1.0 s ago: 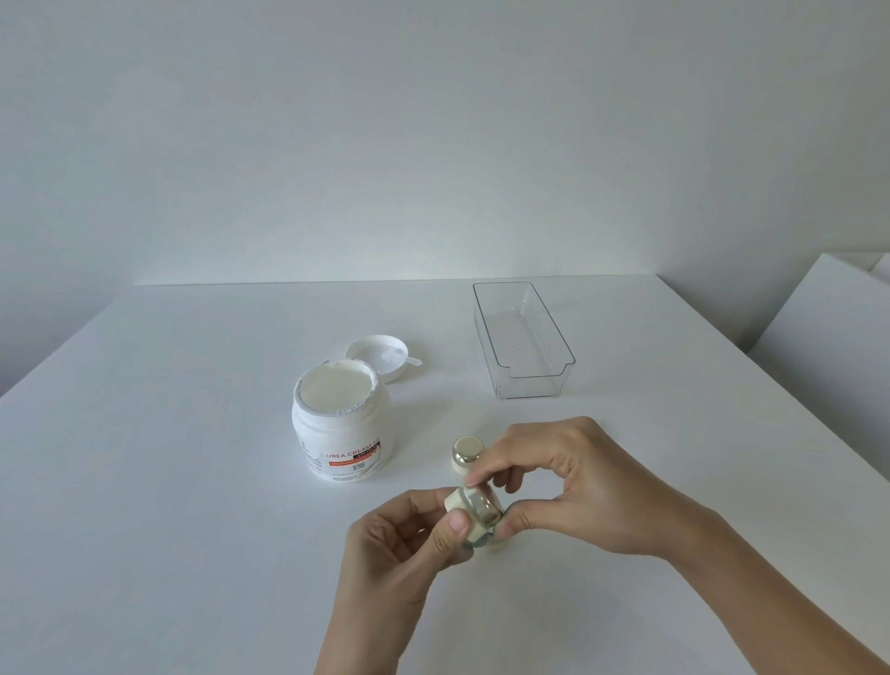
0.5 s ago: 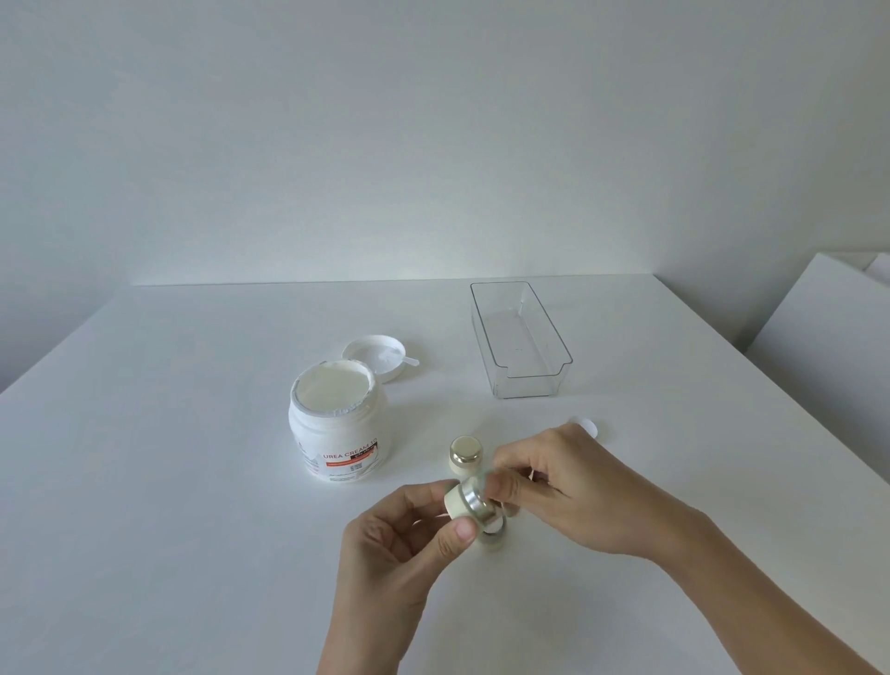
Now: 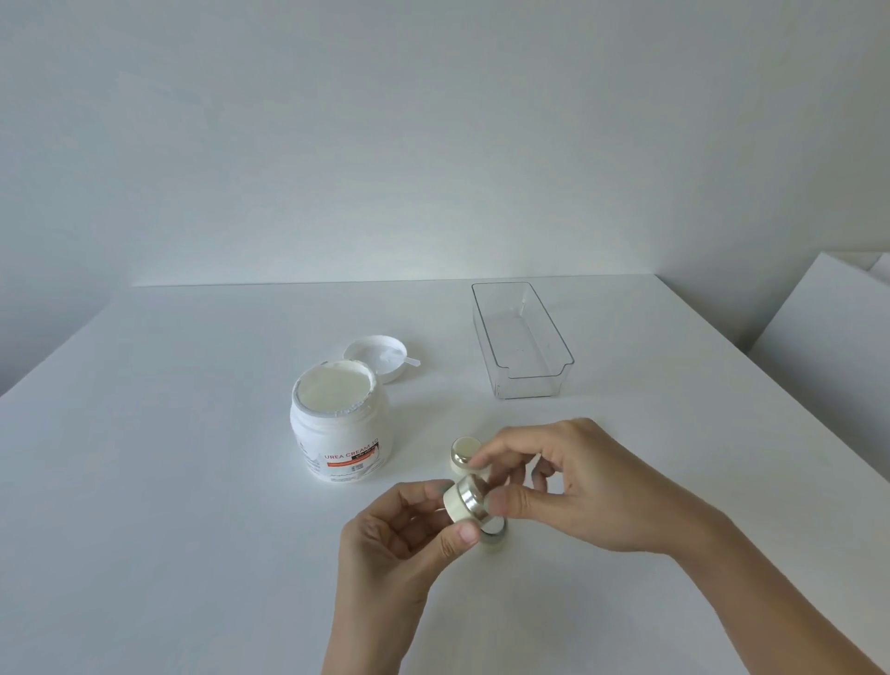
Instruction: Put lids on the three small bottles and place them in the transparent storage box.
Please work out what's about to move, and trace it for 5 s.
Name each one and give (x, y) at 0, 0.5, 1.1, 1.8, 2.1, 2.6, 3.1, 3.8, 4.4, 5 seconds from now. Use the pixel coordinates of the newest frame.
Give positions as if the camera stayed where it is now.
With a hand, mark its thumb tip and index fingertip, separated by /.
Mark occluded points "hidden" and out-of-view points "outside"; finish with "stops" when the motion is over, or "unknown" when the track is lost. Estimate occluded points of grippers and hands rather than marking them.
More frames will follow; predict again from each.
small cream bottle: (462, 504) (470, 502) (478, 488) (511, 439) stops
gold bottle lid: (476, 497) (482, 496) (491, 483) (510, 430) stops
small cream bottle: (492, 532) (492, 532) (492, 532) (492, 532) (483, 511) (494, 474) (499, 472) (497, 469) (492, 466) (489, 463)
gold bottle lid: (585, 431) (585, 431) (585, 431) (585, 431) (585, 431) (551, 438) (515, 457) (511, 460) (504, 459) (504, 456)
left hand: (485, 539)/(466, 501) (492, 541)/(474, 494) (507, 517)/(474, 473) (511, 552)/(493, 503) (498, 534)/(486, 498) (512, 497)/(490, 463) (514, 493)/(515, 445) (517, 500)/(491, 458) (515, 494)/(488, 455) (507, 492)/(486, 452)
right hand: (477, 501)/(475, 489) (484, 507)/(473, 490) (482, 478)/(486, 489) (514, 434)/(498, 414) (555, 444)/(567, 383) (545, 459)/(543, 437) (520, 479)/(499, 438) (504, 444)/(526, 476) (503, 476)/(499, 457) (493, 446)/(510, 471)

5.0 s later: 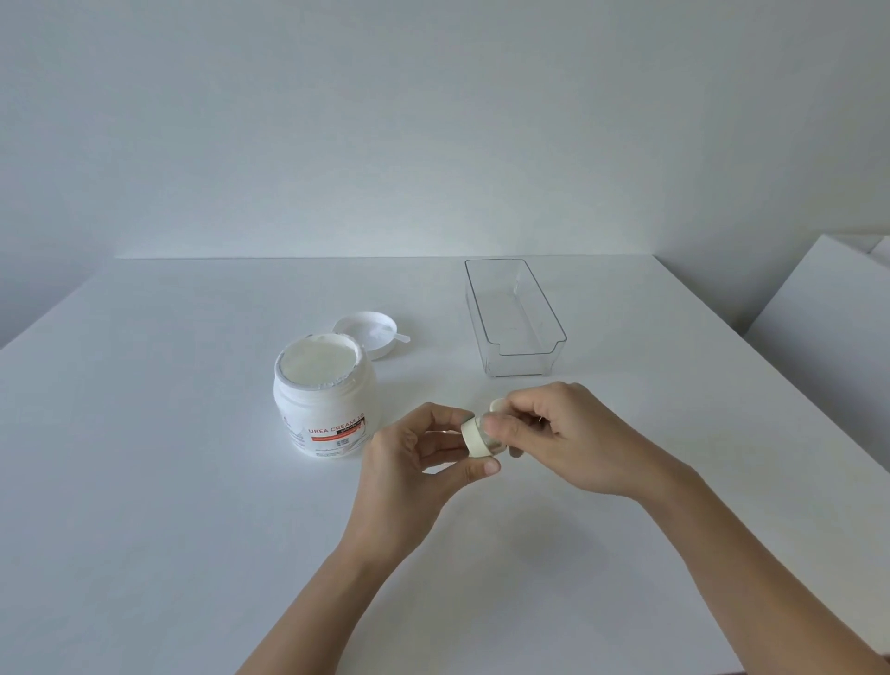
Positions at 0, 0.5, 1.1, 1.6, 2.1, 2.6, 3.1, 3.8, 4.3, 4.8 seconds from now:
small cream bottle: (502, 420) (502, 420) (502, 420) (502, 420) (502, 420) (514, 431) (547, 438) (578, 311) (521, 295) (514, 314)
gold bottle lid: (504, 409) (504, 409) (504, 409) (504, 409) (504, 409) (517, 422) (553, 428) (590, 302) (527, 284) (513, 304)
small cream bottle: (476, 438) (479, 434) (532, 327) (517, 349) stops
gold bottle lid: (491, 431) (491, 427) (544, 318) (518, 340) stops
small cream bottle with gold lid: (456, 431) (456, 431) (456, 431) (452, 425) (483, 297) (507, 304) (494, 327) stops
left hand: (494, 467)/(474, 427) (499, 458)/(485, 422) (482, 447)/(473, 395) (458, 430)/(460, 402) (490, 289)/(477, 281) (501, 304)/(500, 302) (489, 331)/(497, 314) (494, 372)/(505, 347) (488, 432)/(484, 399) (489, 429)/(485, 406)
right hand: (480, 421)/(497, 447) (483, 425)/(490, 445) (538, 328)/(541, 322) (533, 331)/(526, 334) (520, 372)/(505, 372) (530, 421)/(498, 410) (562, 426)/(529, 415) (590, 319)/(573, 300) (533, 292)/(512, 282) (527, 302)/(497, 303)

